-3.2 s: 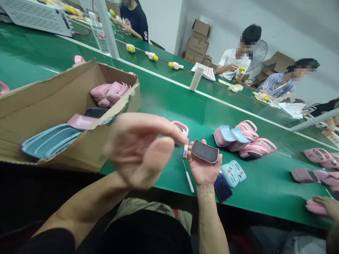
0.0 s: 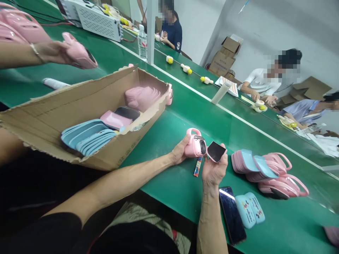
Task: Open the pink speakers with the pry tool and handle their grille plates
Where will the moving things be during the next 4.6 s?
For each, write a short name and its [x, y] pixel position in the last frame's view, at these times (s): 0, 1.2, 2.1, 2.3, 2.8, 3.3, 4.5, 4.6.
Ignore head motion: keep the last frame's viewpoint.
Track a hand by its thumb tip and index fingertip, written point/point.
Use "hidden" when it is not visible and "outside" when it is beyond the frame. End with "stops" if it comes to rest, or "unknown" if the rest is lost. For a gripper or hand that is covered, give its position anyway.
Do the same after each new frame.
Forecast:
pink speaker with carry handle: [194, 144] [196, 146] [201, 145] [201, 146] [203, 151] stops
pink cover plate with dark inner side: [216, 152] [203, 153] [204, 154] [202, 155] [202, 160] [201, 161] stops
left hand: [190, 133]/[200, 135] [195, 147]/[200, 135] [201, 148]/[205, 138] [198, 151]/[199, 139] [203, 156]/[207, 143] [203, 155]/[207, 144] [202, 154]/[198, 141] [204, 155]/[200, 142]
right hand: [226, 153]/[222, 145] [199, 153]/[208, 144] [193, 155]/[214, 145] [216, 157]/[216, 147] [218, 154]/[212, 146] [214, 154]/[211, 146] stops

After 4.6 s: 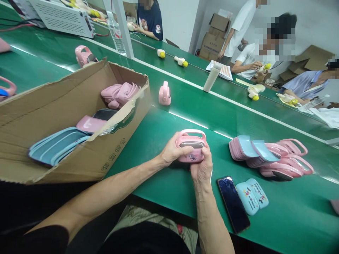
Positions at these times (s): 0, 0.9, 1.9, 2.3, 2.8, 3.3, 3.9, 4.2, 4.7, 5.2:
pink speaker with carry handle: [191, 146] [193, 142] [190, 143] [192, 146] [193, 150] [194, 151] stops
pink cover plate with dark inner side: [191, 155] [193, 150] [188, 153] [190, 155] [191, 159] [191, 160] stops
white-handled pry tool: hidden hidden [208, 185] [216, 174] [249, 179] [244, 177] [243, 182] [242, 179] [240, 181] [240, 186]
left hand: [194, 149]/[190, 135] [194, 151]/[188, 134] [187, 144]/[194, 138] [189, 146]/[198, 142] [190, 148]/[201, 145] [190, 149]/[199, 147] stops
right hand: [204, 146]/[202, 138] [206, 144]/[200, 137] [206, 192]/[206, 186] [218, 186]/[214, 177] [244, 176]/[240, 170] [237, 173]/[234, 168] [226, 173]/[230, 171] [223, 170]/[221, 165] [221, 172]/[219, 166] [220, 173]/[220, 170]

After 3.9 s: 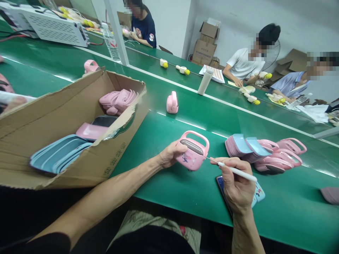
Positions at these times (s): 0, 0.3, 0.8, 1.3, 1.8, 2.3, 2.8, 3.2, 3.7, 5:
white-handled pry tool: [235, 170] [235, 169] [234, 171] [235, 175] [227, 171] [226, 170] [227, 171] [207, 157] hidden hidden
left hand: [189, 149]/[198, 147] [189, 150]/[198, 148] [190, 150]/[199, 149] [190, 151]/[198, 149] [189, 149]/[196, 145] [189, 149]/[196, 144] [189, 148]/[195, 143] [185, 146]/[196, 144] [190, 156]/[199, 145] [191, 158]/[201, 148]
right hand: [223, 167]/[226, 165] [220, 166]/[218, 161] [218, 168]/[216, 162] [218, 169]/[217, 166] [219, 163]/[217, 163] [218, 161]/[216, 162] [221, 166]/[216, 166] [206, 158]/[209, 156] [201, 163]/[199, 146] [201, 164]/[201, 147]

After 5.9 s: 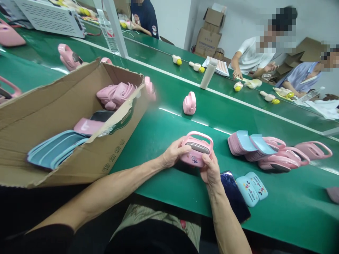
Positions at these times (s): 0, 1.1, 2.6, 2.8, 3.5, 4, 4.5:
pink speaker with carry handle: [197, 150] [196, 150] [195, 160] [192, 176] [175, 250] [175, 247] [173, 243]
pink cover plate with dark inner side: [194, 158] [194, 156] [197, 160] [196, 174] hidden hidden hidden
left hand: [193, 148]/[200, 141] [189, 139]/[197, 142] [192, 153]/[198, 153] [196, 171]/[198, 162] outside/[182, 230] outside/[175, 230] outside/[173, 225]
right hand: [203, 154]/[202, 142] [209, 151]/[204, 142] [215, 163]/[218, 143] [191, 181]/[199, 152] outside/[191, 225] outside/[187, 230] outside/[184, 228]

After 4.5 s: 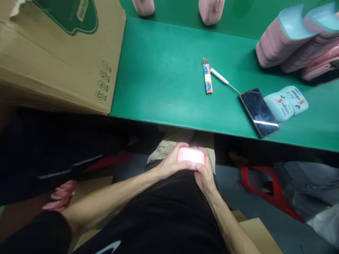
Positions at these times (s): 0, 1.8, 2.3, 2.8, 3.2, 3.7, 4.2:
pink speaker with carry handle: [191, 157] [189, 157] [190, 158] [189, 158] [187, 158] [173, 171] [176, 111]
left hand: [192, 164]/[188, 147] [191, 165]/[188, 147] [186, 167]/[188, 148] [187, 166]/[188, 149] [184, 169]/[186, 147] [173, 186]/[174, 140] [165, 99]/[159, 80]

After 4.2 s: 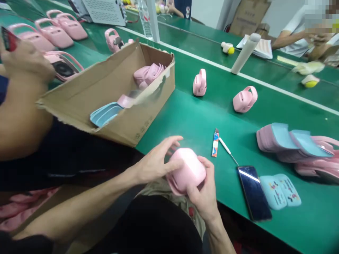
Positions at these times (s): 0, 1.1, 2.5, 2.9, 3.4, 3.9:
pink speaker with carry handle: [186, 171] [190, 154] [193, 129] [195, 125] [231, 98] [241, 119]
left hand: [182, 163]/[182, 142] [197, 137]/[191, 143] [195, 117]/[193, 123] [206, 115]/[196, 118] [224, 93]/[212, 99] [267, 99]/[243, 113]
right hand: [185, 180]/[197, 158] [206, 139]/[198, 149] [202, 115]/[197, 125] [210, 111]/[199, 123] [220, 100]/[236, 96] [255, 115]/[236, 112]

